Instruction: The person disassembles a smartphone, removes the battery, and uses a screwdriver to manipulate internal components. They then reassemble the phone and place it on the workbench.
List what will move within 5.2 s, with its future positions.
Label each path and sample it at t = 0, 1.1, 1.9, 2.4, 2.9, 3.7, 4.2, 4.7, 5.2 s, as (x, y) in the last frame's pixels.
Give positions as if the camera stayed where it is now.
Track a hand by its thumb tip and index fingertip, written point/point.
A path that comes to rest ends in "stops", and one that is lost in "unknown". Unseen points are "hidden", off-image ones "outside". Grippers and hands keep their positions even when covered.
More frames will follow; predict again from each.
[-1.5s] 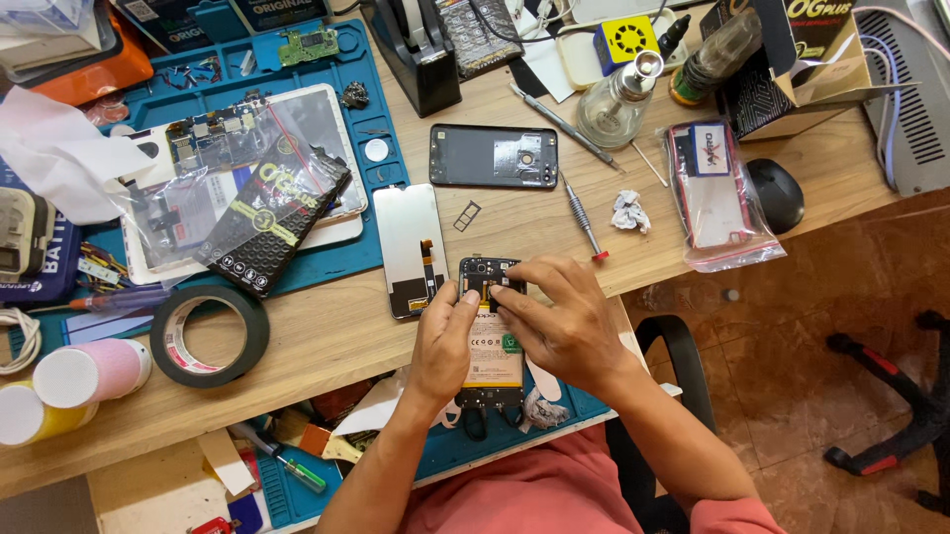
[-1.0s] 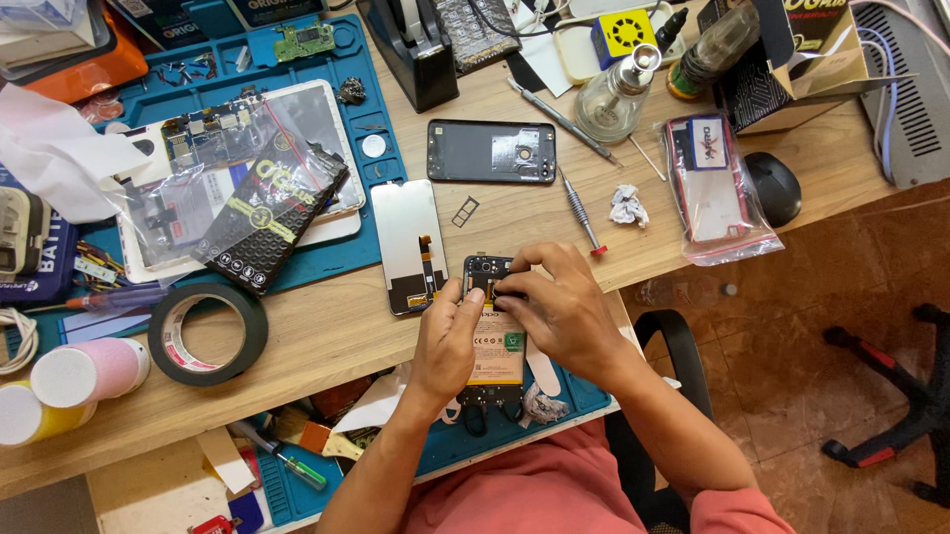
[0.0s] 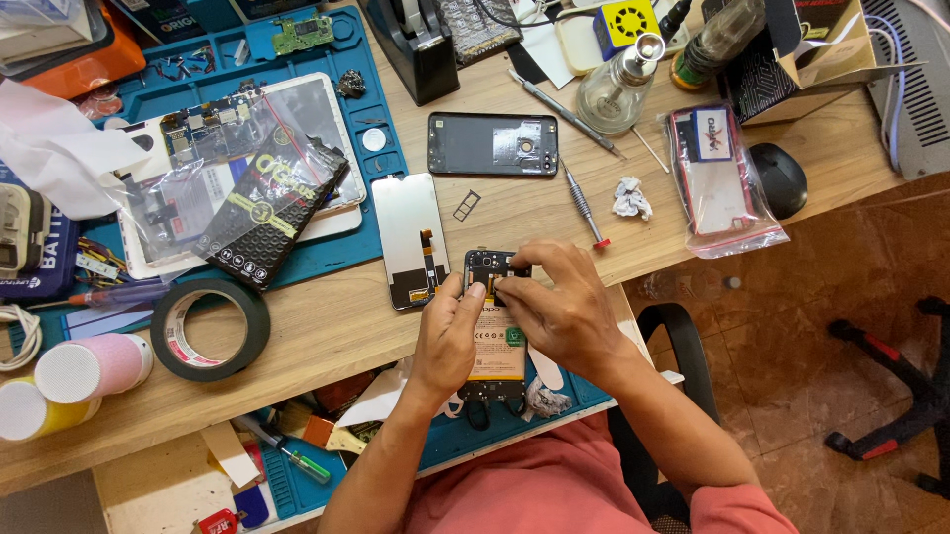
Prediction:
left hand: (475, 288)/(498, 296) (488, 294)/(499, 295) (501, 292)/(500, 295) (500, 303)/(505, 295) (493, 305)/(506, 291) (492, 300)/(504, 283) (490, 303)/(502, 285) (487, 295)/(501, 284) (491, 291)/(499, 290)
right hand: (504, 288)/(503, 288) (499, 296)/(506, 226) (514, 288)/(502, 251) (505, 292)/(502, 254) (508, 293)/(510, 243) (508, 304)/(508, 297) (510, 308)/(506, 302) (508, 313)/(500, 302) (508, 318)/(501, 299)

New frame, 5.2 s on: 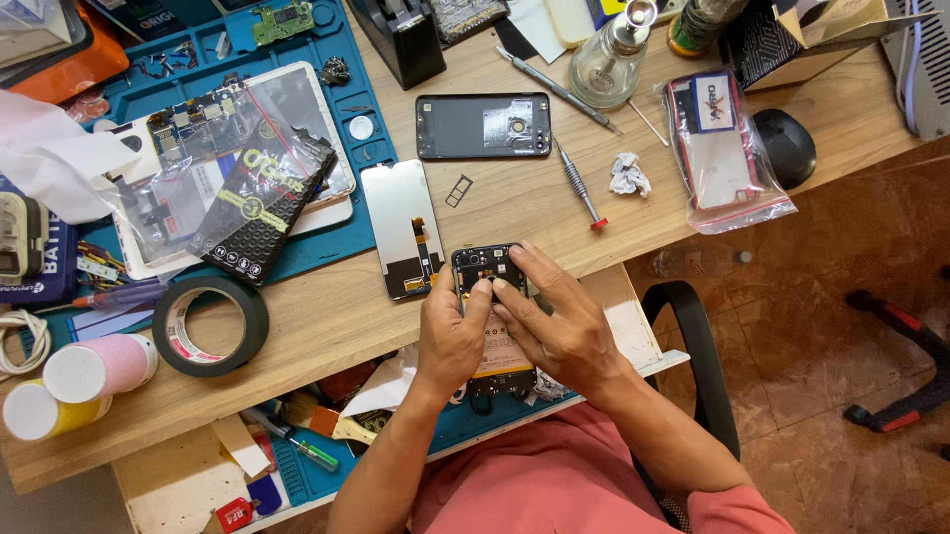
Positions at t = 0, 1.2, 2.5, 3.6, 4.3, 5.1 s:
opened smartphone with exposed battery: (496, 320) (507, 321) stops
left hand: (482, 278)/(491, 277) (490, 283)/(504, 275) (489, 294)/(502, 276) (497, 298)/(509, 284) (499, 298)/(510, 287) (489, 295)/(503, 281)
right hand: (499, 305)/(491, 286) (514, 290)/(511, 230) (509, 287)/(510, 280) (516, 294)/(515, 285) (524, 292)/(526, 285) (516, 293)/(516, 286)

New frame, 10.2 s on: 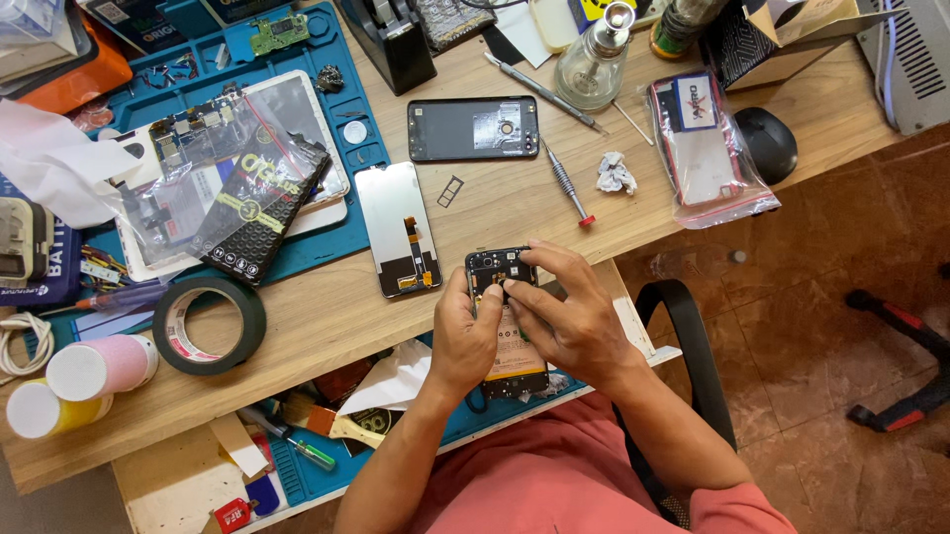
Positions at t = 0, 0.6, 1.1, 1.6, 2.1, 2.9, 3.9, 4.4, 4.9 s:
left hand: (492, 282)/(501, 283) (489, 282)/(496, 283) (494, 292)/(501, 286) (488, 288)/(500, 281) (494, 291)/(502, 285) (487, 296)/(501, 282) (489, 299)/(502, 283) stops

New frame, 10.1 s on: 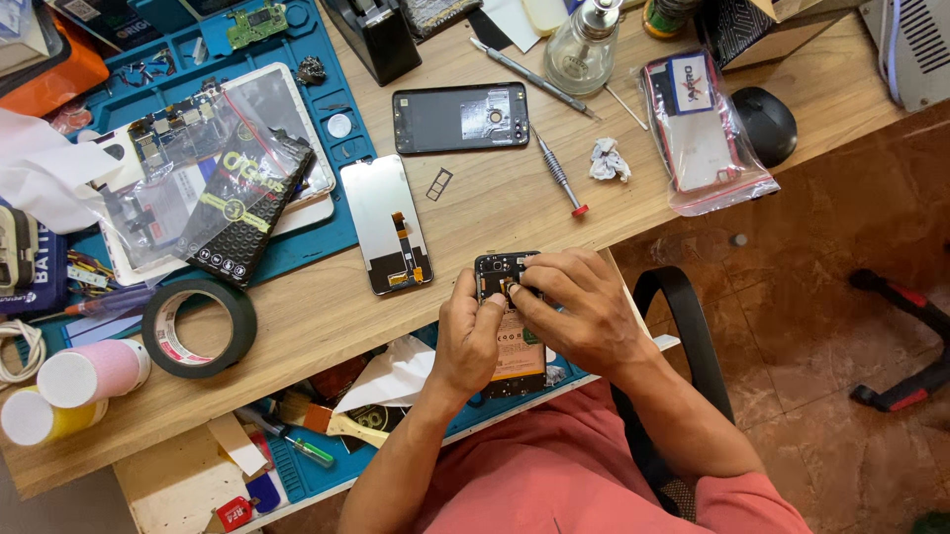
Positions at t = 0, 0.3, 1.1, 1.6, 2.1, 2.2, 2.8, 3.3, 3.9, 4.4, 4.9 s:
right hand: (519, 297)/(516, 295) (514, 297)/(515, 298) (519, 299)/(519, 304) (519, 301)/(519, 298) (515, 308)/(522, 306) (515, 307)/(522, 305) (519, 296)/(516, 295) (524, 294)/(537, 299) (517, 298)/(520, 298) (514, 296)/(517, 296) (519, 296)/(525, 300)

